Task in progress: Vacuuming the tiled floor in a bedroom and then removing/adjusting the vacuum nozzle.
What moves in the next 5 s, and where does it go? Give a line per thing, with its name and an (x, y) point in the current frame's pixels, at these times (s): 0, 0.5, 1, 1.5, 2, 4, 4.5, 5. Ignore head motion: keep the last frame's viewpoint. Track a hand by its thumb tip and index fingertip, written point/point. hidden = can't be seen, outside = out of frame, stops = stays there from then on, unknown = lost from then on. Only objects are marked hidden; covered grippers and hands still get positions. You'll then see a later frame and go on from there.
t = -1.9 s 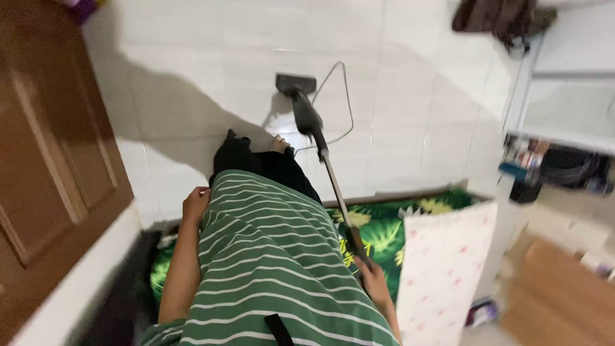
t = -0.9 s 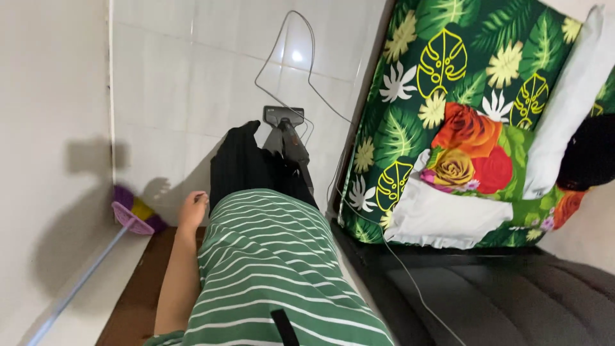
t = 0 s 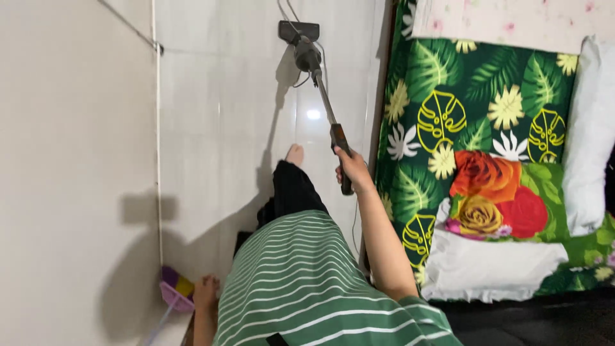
dark grey stick vacuum cleaner: (313, 69) outside (335, 91) (352, 158) (345, 187) (317, 41) (309, 63) (320, 44)
left hand: (213, 273)/(214, 273) (222, 210)/(218, 210) (195, 66)/(189, 74) (264, 88)/(264, 88) (210, 92)/(205, 94) (289, 57)/(287, 60) (309, 76)/(303, 61) (316, 69)/(320, 60)
right hand: (337, 148)/(338, 155) (333, 54)/(337, 63) (300, 213)/(300, 219) (262, 245)/(252, 250) (248, 267)/(242, 271) (279, 167)/(289, 164) unknown

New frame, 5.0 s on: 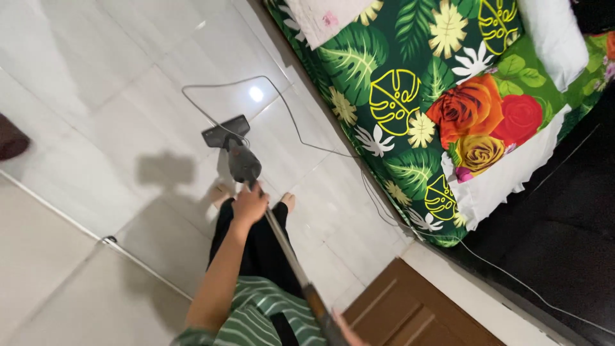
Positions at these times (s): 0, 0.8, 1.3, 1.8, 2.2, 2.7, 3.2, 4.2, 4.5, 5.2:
dark grey stick vacuum cleaner: (250, 176) (284, 293) outside outside (124, 305) (252, 168) (321, 105) hidden hidden hidden
grey power cord: (317, 147) (306, 154) (235, 148) (255, 107) (257, 90) (300, 90) (283, 47) (218, 108) (226, 116) (223, 83)
left hand: (266, 198)/(261, 182) (310, 243)/(264, 260) unknown
right hand: outside/(333, 318) (285, 174)/(283, 172) (275, 190)/(267, 181) (313, 163)/(308, 163) (305, 170)/(295, 174) (397, 129)/(389, 140) (313, 149)/(318, 134) (256, 182)/(244, 176) (239, 160)/(255, 149) (286, 128)/(285, 132)

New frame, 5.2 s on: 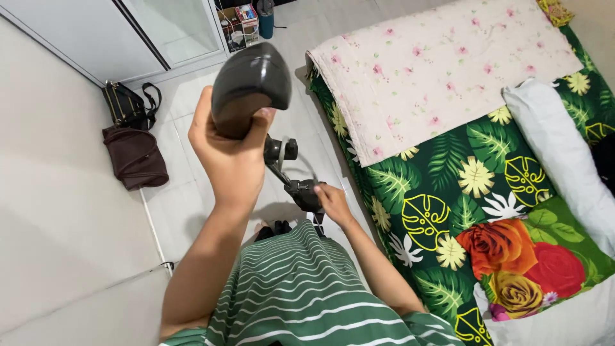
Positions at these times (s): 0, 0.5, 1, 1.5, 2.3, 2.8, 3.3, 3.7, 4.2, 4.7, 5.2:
dark grey stick vacuum cleaner: (267, 139) (308, 173) (326, 190) (310, 169) (350, 206) (367, 203) (365, 183) (350, 195) (355, 187) (354, 187) (357, 182)
grey power cord: (293, 168) (318, 224) (322, 149) (359, 148) (358, 143) (359, 179) (373, 186) (365, 210) (404, 197) (381, 170) (332, 218)
left hand: (270, 107)/(250, 99) (308, 170)/(298, 164) (339, 169)/(313, 172) (307, 159)/(299, 153) (357, 197)/(345, 193) (366, 202)/(364, 191) (371, 186)/(359, 168) (338, 203)/(336, 173) (355, 189)/(363, 171) (354, 194)/(356, 181) (357, 186)/(351, 174)
right hand: (318, 186)/(318, 190) (315, 181)/(315, 173) (331, 152)/(334, 155) (380, 138)/(378, 137) (368, 140)/(377, 110) (375, 178)/(369, 179) (379, 195)/(384, 180) (375, 194)/(369, 189) (402, 187)/(397, 180) (382, 187)/(378, 181) (330, 232)/(328, 234)

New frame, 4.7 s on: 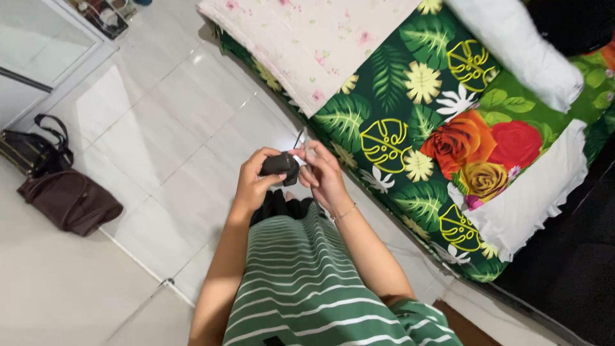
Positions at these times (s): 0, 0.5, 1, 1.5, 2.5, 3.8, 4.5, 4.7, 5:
dark grey stick vacuum cleaner: (281, 168) (281, 161) (270, 211) (298, 237) (390, 207) outside outside outside outside
grey power cord: (303, 137) (285, 193) (261, 207) (282, 207) (436, 294) (488, 287) outside outside outside
left hand: (283, 176)/(280, 160) (283, 165)/(272, 156) (277, 243)/(242, 238) (324, 287)/(296, 279) (404, 215)/(397, 198) outside outside outside outside
right hand: (310, 156)/(304, 149) (288, 209)/(288, 211) (293, 215)/(293, 219) (298, 182)/(307, 174) (366, 224)/(367, 214) (505, 285)/(507, 281) outside outside unknown

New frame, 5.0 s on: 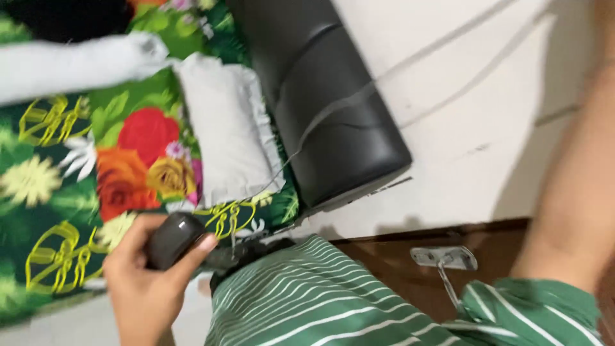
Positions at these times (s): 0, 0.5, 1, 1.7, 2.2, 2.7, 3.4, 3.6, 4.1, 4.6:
dark grey stick vacuum cleaner: (187, 245) (191, 271) outside outside outside outside hidden outside outside outside
grey power cord: (297, 161) (293, 124) (222, 295) outside outside outside outside outside outside outside
left hand: (210, 240)/(183, 230) (210, 268)/(181, 267) outside outside outside outside unknown

